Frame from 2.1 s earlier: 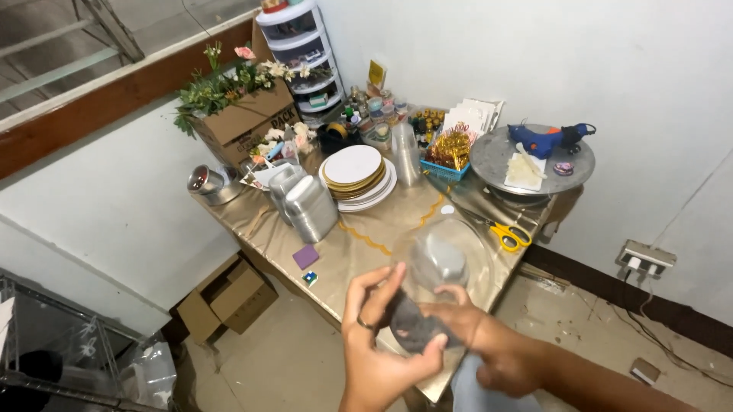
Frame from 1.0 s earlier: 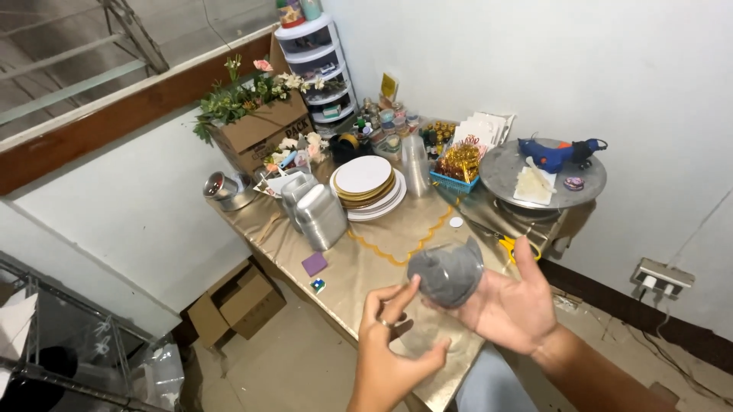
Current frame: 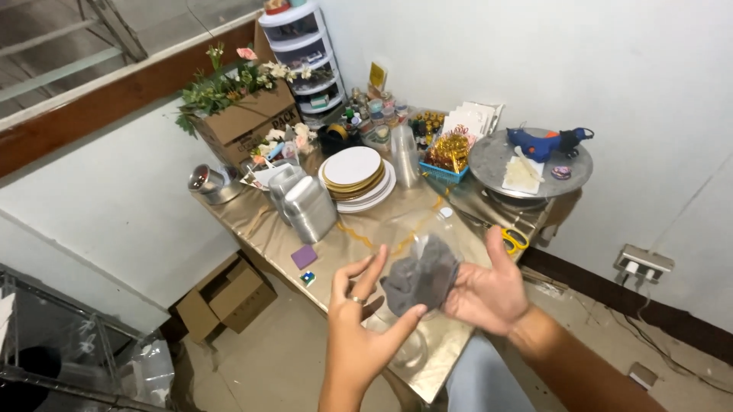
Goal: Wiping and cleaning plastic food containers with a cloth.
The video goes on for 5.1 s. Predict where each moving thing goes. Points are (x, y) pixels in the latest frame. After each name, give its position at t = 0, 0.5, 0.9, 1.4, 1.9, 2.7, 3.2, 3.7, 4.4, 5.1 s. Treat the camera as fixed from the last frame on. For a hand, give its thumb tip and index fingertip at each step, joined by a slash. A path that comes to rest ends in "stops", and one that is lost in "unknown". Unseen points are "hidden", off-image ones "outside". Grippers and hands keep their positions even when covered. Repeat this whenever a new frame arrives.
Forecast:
gray cleaning cloth: (420, 278) (445, 251) (439, 281) (454, 264) (433, 288) (439, 286) (444, 279) (436, 295) (432, 292) (428, 293)
clear oval plastic container: (421, 270) (444, 270) (443, 265) (446, 273) (437, 268) (435, 272) (432, 269) (428, 275) (416, 268) (422, 270)
left hand: (427, 312)/(390, 247) (452, 321)/(420, 252) (460, 321)/(427, 252) (457, 323)/(432, 259) (453, 319)/(421, 258) (449, 326)/(420, 263) (435, 317)/(408, 257) (434, 328)/(405, 268) (421, 318)/(379, 259) (432, 330)/(393, 262)
right hand: (497, 229)/(414, 273) (540, 207)/(442, 241) (506, 225)/(423, 261) (533, 214)/(452, 232) (491, 234)/(423, 249) (500, 237)/(428, 263) (518, 231)/(451, 266) (507, 253)/(426, 281) (505, 251)/(423, 282) (491, 257)/(421, 294)

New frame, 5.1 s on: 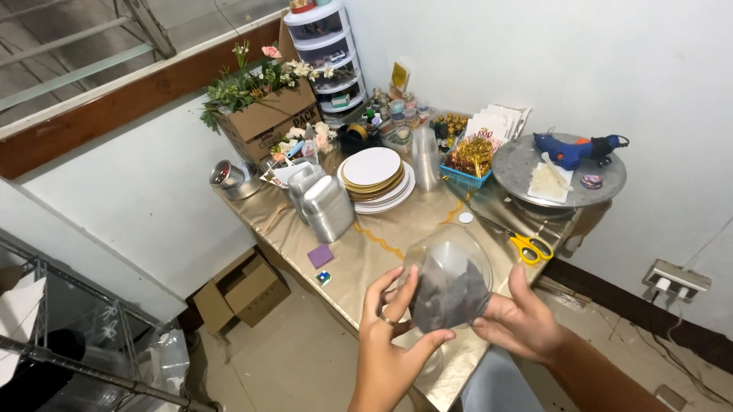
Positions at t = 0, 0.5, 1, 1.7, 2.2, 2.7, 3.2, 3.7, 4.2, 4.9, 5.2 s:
gray cleaning cloth: (449, 300) (442, 322) (438, 353) (449, 317) (482, 339) (516, 362) (504, 358) (518, 333) (507, 366) (494, 354) (498, 349)
clear oval plastic container: (447, 277) (448, 282) (447, 304) hidden hidden (454, 304) (494, 306) (486, 279) (388, 305) (441, 346) (447, 335)
left hand: (454, 338)/(417, 267) (445, 334)/(414, 270) (423, 329)/(416, 286) unknown
right hand: (517, 267)/(442, 300) (493, 331)/(444, 329) (462, 405)/(418, 365) (454, 367)/(444, 304) (504, 332)/(457, 320) (565, 342)/(487, 353) (582, 321)/(508, 337) (628, 310)/(524, 327) (502, 345)/(474, 338) (476, 388)/(477, 316) (475, 377)/(480, 319)

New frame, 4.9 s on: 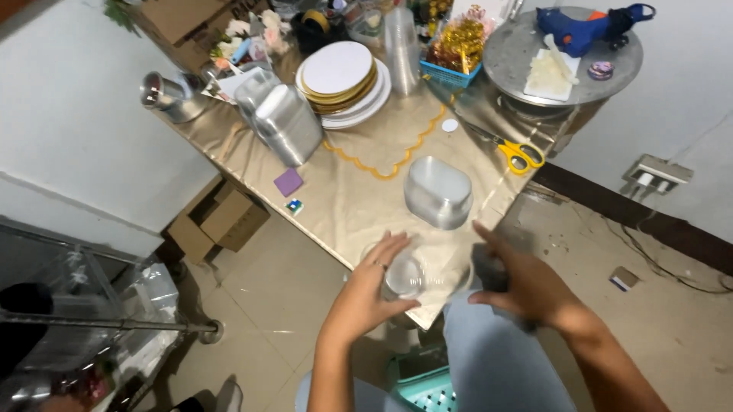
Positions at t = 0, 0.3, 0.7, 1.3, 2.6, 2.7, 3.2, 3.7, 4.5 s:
gray cleaning cloth: (489, 270) (494, 265) (493, 200) (476, 241) (403, 179) (398, 185) (386, 256) (427, 238) (379, 310)
clear oval plastic container: (433, 265) (439, 254) (453, 172) (434, 198) stops
clear oval plastic container: (395, 272) (395, 272) (395, 272) (395, 272) (395, 272) (395, 272) (395, 272) (407, 260) (298, 329)
left hand: (415, 302)/(403, 234) (441, 293)/(409, 226) (462, 339)/(449, 311) (439, 365)/(434, 361) (441, 370)/(436, 371) (440, 368)/(435, 367) (420, 353)/(422, 350) (391, 318)/(388, 305) (284, 346)/(252, 348)
right hand: (470, 304)/(471, 232) (469, 296)/(475, 236) (460, 202)/(498, 150) (460, 248)/(496, 205) (410, 194)/(399, 175) (407, 193)/(395, 179) (371, 302)/(375, 243) (402, 269)/(413, 227) (385, 318)/(372, 310)

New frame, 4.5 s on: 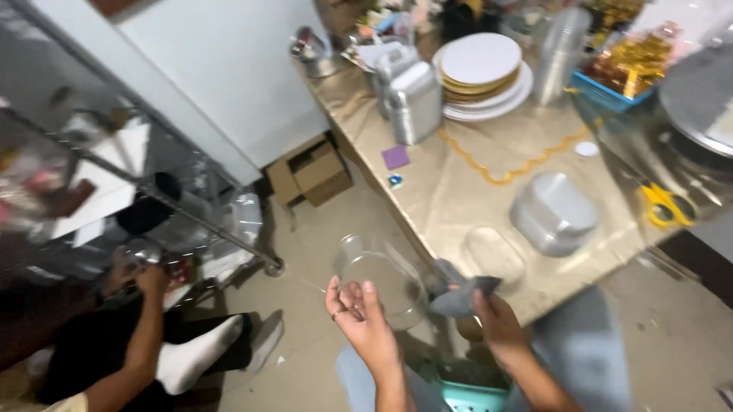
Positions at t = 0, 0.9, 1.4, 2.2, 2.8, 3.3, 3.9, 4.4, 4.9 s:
gray cleaning cloth: (460, 293) (472, 218) (460, 268) (494, 272) (502, 239) (478, 232) (456, 269) (490, 250) (426, 280)
clear oval plastic container: (381, 280) (428, 216) (443, 220) (483, 250) (478, 260) (460, 242) (438, 247) (487, 260) (397, 232)
left hand: (373, 288)/(343, 279) (365, 218)/(351, 181) (359, 211)/(357, 164) (411, 238)/(411, 180) (426, 244)/(422, 180) (400, 217)/(411, 181) (351, 238)/(375, 185) (423, 233)/(430, 185) (317, 216)/(352, 198)
right hand: (466, 302)/(452, 291) (517, 163)/(454, 156) (616, 225)/(459, 260) (628, 194)/(463, 255) (659, 162)/(511, 174) (570, 219)/(494, 184) (616, 224)/(476, 228) (615, 173)/(479, 227) (534, 248)/(431, 286)

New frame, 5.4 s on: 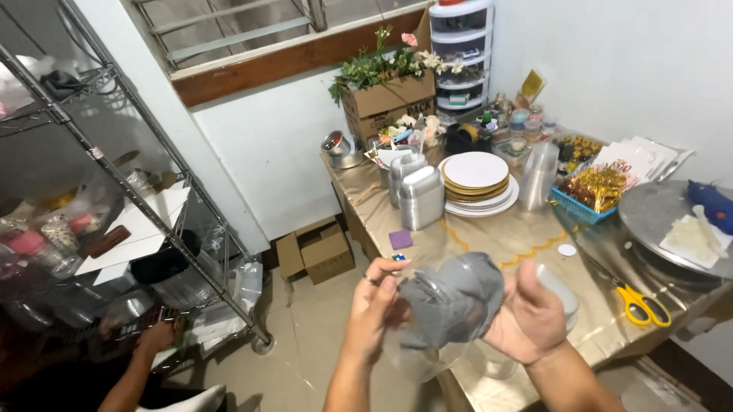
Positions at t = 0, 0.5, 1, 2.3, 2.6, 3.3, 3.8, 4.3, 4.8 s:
gray cleaning cloth: (451, 300) (431, 344) (481, 298) (477, 307) (461, 291) (470, 285) (481, 277) (444, 315) (461, 305)
clear oval plastic container: (435, 315) (442, 311) (466, 305) (463, 293) (457, 275) (446, 275) (470, 285) (443, 283) (445, 275)
left hand: (391, 279)/(404, 269) (395, 293)/(380, 262) (420, 270)/(416, 263) (467, 358)/(422, 241) (484, 326)/(392, 255) (458, 340)/(391, 254) (466, 336)/(431, 254) (429, 306)/(381, 270) (442, 322)/(407, 269)
right hand: (538, 259)/(461, 271) (518, 295)/(435, 314) (577, 284)/(480, 273) (490, 308)/(473, 294) (473, 310)/(471, 288) (502, 271)/(479, 270) (557, 274)/(486, 245) (448, 368)/(437, 331) (482, 330)/(472, 308)

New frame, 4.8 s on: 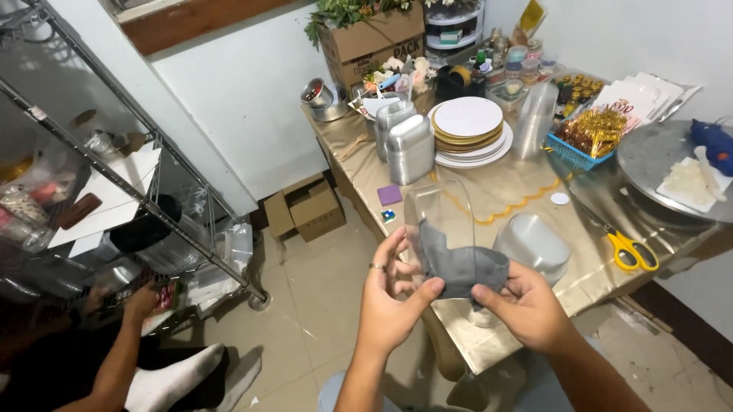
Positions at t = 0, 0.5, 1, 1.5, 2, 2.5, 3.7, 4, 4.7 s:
gray cleaning cloth: (458, 264) (452, 263) (483, 256) (488, 268) (485, 278) (454, 280) (461, 395) (542, 330) (561, 315)
clear oval plastic container: (441, 235) (438, 235) (475, 261) (488, 269) (496, 267) (444, 267) (457, 300) (539, 257) (543, 250)
left hand: (440, 284)/(400, 230) (432, 275)/(400, 229) (470, 317)/(430, 243) (455, 325)/(440, 244) (471, 321)/(445, 242) (446, 301)/(416, 244) (458, 320)/(418, 300) (455, 371)/(433, 349) outside/(455, 410)
right hand: (481, 289)/(469, 267) (480, 278)/(460, 246) (508, 231)/(489, 235) (561, 276)/(482, 247) (587, 270)/(501, 244) (489, 295)/(458, 284) (458, 356)/(459, 339) (561, 292)/(555, 295) (583, 268)/(566, 277)

